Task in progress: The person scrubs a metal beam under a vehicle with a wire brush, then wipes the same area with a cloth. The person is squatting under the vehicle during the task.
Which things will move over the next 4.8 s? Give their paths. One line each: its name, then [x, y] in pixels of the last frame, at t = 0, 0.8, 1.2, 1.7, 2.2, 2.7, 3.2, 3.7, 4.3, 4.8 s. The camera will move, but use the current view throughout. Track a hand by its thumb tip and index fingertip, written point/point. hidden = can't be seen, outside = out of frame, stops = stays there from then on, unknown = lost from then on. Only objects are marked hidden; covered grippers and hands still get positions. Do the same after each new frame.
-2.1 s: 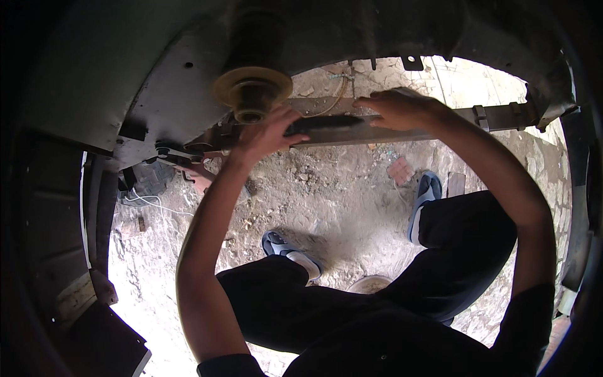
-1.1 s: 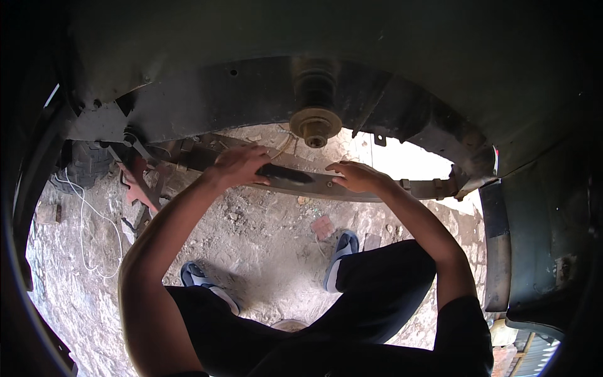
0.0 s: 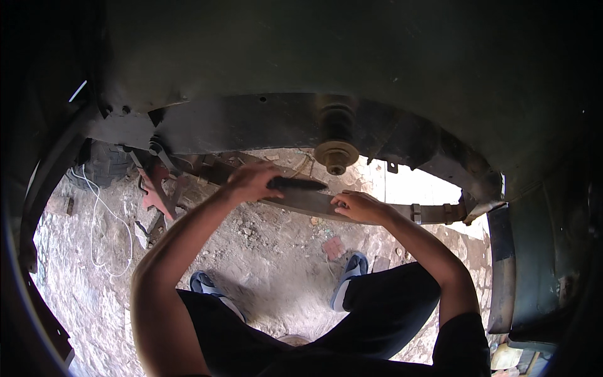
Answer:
wire brush with black handle: [283, 183] [288, 180] [287, 184] [278, 167] [293, 182] [292, 195] [279, 179] [285, 193] [269, 175] [273, 173]
left hand: [279, 196]/[279, 174] [288, 193]/[280, 174] [288, 195]/[283, 175] [279, 184]/[271, 165] [290, 199]/[280, 180] [286, 206]/[285, 185] [277, 196]/[276, 172] [279, 203]/[279, 181] [265, 192]/[264, 170] [269, 189]/[266, 167]

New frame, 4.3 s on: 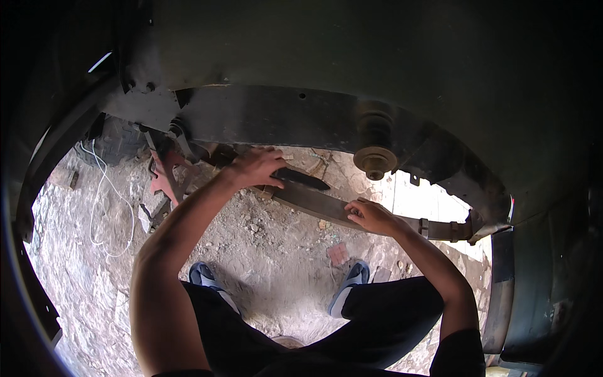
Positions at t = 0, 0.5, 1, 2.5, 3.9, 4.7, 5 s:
wire brush with black handle: [287, 174] [291, 173] [303, 191] [301, 202] [314, 201] [311, 193] [310, 187]
left hand: [282, 191]/[283, 168] [286, 188]/[285, 166] [295, 205]/[299, 180] [294, 214]/[299, 192] [302, 211]/[307, 190] [256, 197]/[265, 165] [258, 196]/[267, 164]
right hand: [350, 217]/[349, 209] [352, 217]/[351, 210] [353, 216]/[352, 209] [355, 210]/[350, 207] [326, 221]/[326, 199] [333, 216]/[332, 193] [332, 211]/[329, 185]

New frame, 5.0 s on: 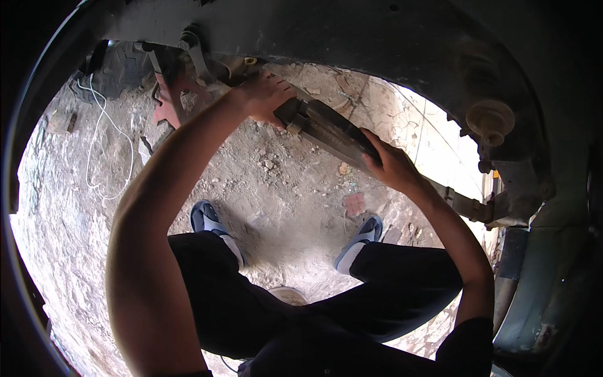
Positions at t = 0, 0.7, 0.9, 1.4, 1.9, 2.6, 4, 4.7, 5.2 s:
wire brush with black handle: [342, 127] [342, 124] [340, 131] [353, 150] [361, 146] [355, 145] [307, 233] stops
reddish-brown abrasive cloth: [353, 205] [353, 205] [353, 205] [353, 205] [353, 205] [353, 205] [353, 205] [350, 203] [342, 198]
left hand: [278, 129]/[293, 94] [270, 128]/[289, 86] [272, 128]/[289, 88] [273, 128]/[288, 90] [272, 125]/[288, 87] [272, 126]/[288, 88] [268, 123]/[285, 86] stops
right hand: [363, 158]/[364, 128] [361, 153]/[363, 125] [358, 159]/[361, 131] [375, 172]/[371, 143] [383, 163]/[379, 141] [374, 168]/[379, 148] [357, 197]/[365, 184] [348, 209]/[357, 200] [339, 202]/[345, 195]

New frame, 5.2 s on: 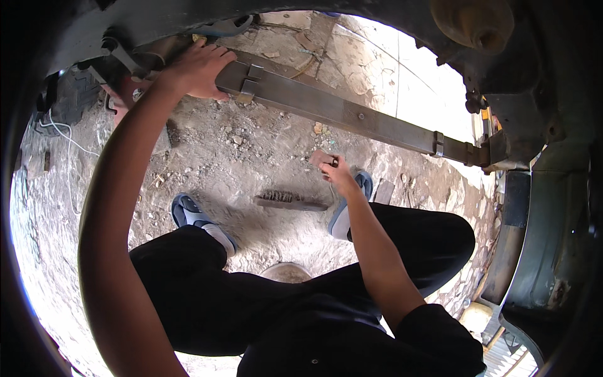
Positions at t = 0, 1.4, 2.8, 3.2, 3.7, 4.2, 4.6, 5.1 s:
reddish-brown abrasive cloth: [322, 159] [294, 93] [268, 83] [260, 85] [257, 82] [252, 97] [257, 95] [286, 133]
left hand: [220, 97]/[232, 55] [228, 100]/[236, 56] [224, 105]/[233, 61] [225, 101]/[235, 58] [227, 99]/[235, 56] [228, 99]/[237, 55] [226, 98]/[235, 55] [316, 119]/[312, 105]
right hand: [321, 164]/[326, 155] [279, 124]/[300, 92] [255, 133]/[268, 84] [257, 134]/[266, 89] [260, 126]/[270, 82] [275, 127]/[270, 97] [285, 103]/[287, 90] [329, 121]/[326, 110]

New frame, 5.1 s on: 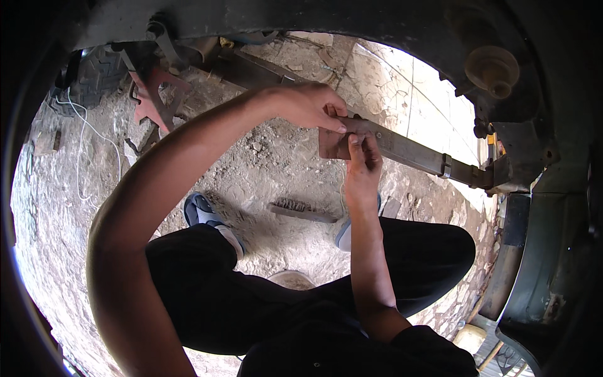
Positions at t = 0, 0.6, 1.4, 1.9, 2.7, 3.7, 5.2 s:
reddish-brown abrasive cloth: [339, 139] [337, 143] [335, 138] [327, 146] [344, 111] [316, 103] hidden
left hand: [342, 133]/[338, 120] [344, 135]/[334, 128] [336, 137]/[337, 128] [325, 136]/[324, 125] [303, 75]/[308, 61] [246, 100]/[264, 60] [247, 96]/[259, 61]
right hand: [353, 136]/[350, 126] [349, 141]/[353, 130] [347, 144]/[351, 140] [338, 142]/[335, 140] [335, 113]/[334, 98] [276, 130]/[301, 93] [284, 121]/[301, 80]

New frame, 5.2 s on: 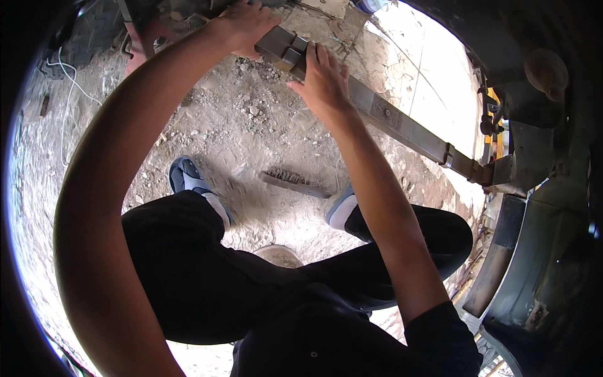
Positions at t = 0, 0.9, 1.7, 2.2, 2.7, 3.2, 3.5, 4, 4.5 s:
right hand: [289, 85]/[315, 45] [287, 94]/[314, 58] [290, 82]/[314, 46] [290, 89]/[312, 50] [293, 90]/[314, 50] [289, 86]/[310, 47] [295, 88]/[314, 48] [292, 86]/[310, 47] [288, 101]/[307, 63]

